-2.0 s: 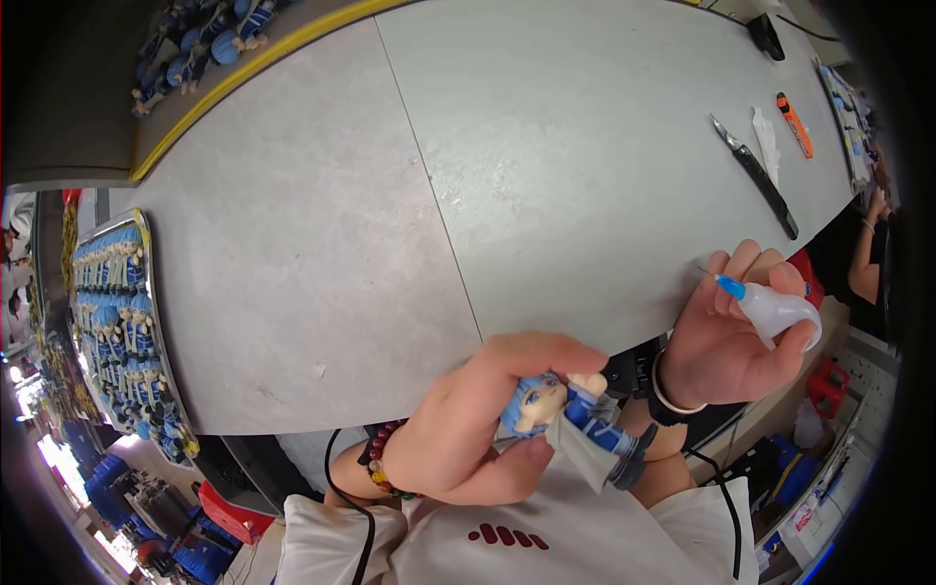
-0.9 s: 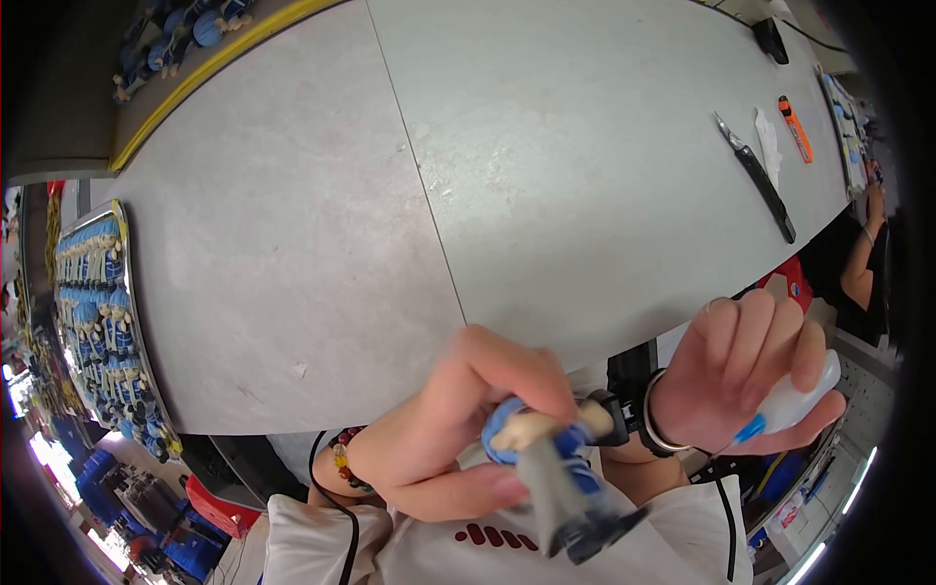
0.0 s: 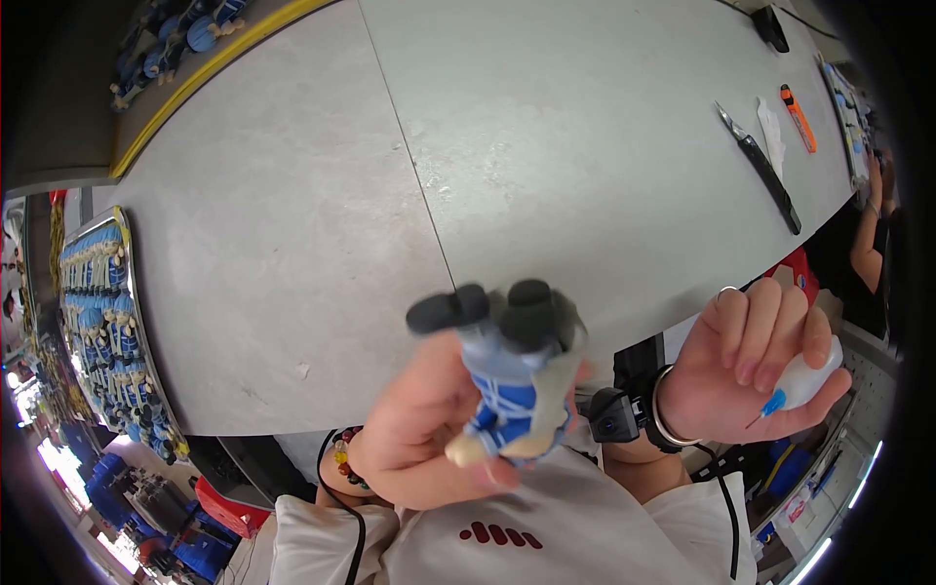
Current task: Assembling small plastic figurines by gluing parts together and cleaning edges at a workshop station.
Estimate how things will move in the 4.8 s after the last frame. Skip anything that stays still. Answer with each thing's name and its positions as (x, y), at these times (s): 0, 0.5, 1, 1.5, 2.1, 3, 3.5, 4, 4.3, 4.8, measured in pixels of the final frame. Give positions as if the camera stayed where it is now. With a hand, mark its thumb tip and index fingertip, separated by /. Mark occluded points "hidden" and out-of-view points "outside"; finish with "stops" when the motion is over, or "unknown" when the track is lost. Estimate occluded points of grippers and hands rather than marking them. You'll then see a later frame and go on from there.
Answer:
blue-haired plastic figurine: (512, 380) (525, 382) (547, 383) (551, 380) (550, 387) (554, 371) (549, 375) (514, 367) (555, 360) (557, 359)
glue bottle with blue nozzle: (804, 377) (761, 422) (739, 435) (734, 442) (727, 450) (737, 198) stops
white tissue scrap: (771, 135) (771, 135) (771, 135) (771, 135) (771, 135) (771, 135) (771, 135) (775, 116) (816, 359) hidden
left hand: (528, 461)/(534, 351) (501, 457)/(537, 361) (484, 500)/(518, 369) (472, 472)/(507, 351) (487, 493)/(521, 367) (462, 444)/(547, 356) (489, 412)/(543, 359) (455, 406)/(524, 347) (477, 426)/(533, 315) (508, 439)/(522, 360)
right hand: (844, 377)/(810, 372) (823, 445)/(767, 413) (771, 515)/(722, 429) unknown

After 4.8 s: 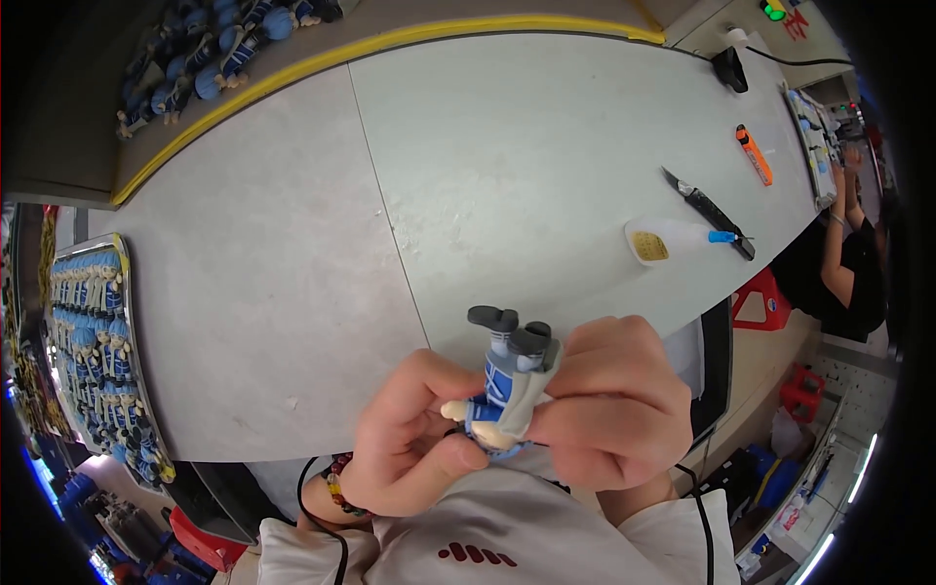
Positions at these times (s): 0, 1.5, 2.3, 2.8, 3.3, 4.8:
blue-haired plastic figurine: (509, 389) (529, 416) (523, 403) (530, 414) (533, 418) (524, 420)
left hand: (470, 455)/(480, 391) (440, 471)/(485, 401) (435, 456)/(479, 400) (443, 476)/(485, 410) (445, 482)/(491, 409) (431, 453)/(484, 406)
right hand: (548, 414)/(540, 411) (530, 461)/(548, 462) (519, 453)/(540, 454) (526, 458)/(553, 462) (522, 472)/(546, 468) (521, 490)/(540, 467)

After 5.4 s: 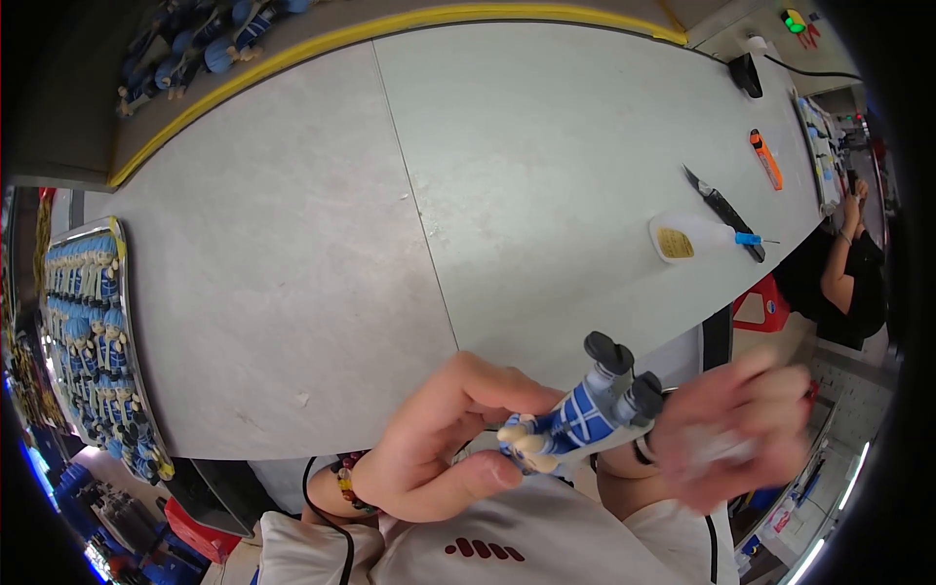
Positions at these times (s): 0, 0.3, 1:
blue-haired plastic figurine: (578, 418) (596, 424) (433, 560)
white tissue scrap: (717, 448) (790, 229) hidden
left hand: (506, 472)/(533, 395) (524, 475)/(550, 400) (380, 542)/(475, 511)
right hand: (709, 475)/(759, 424) (829, 255)/(826, 214) (695, 241)/(695, 218)

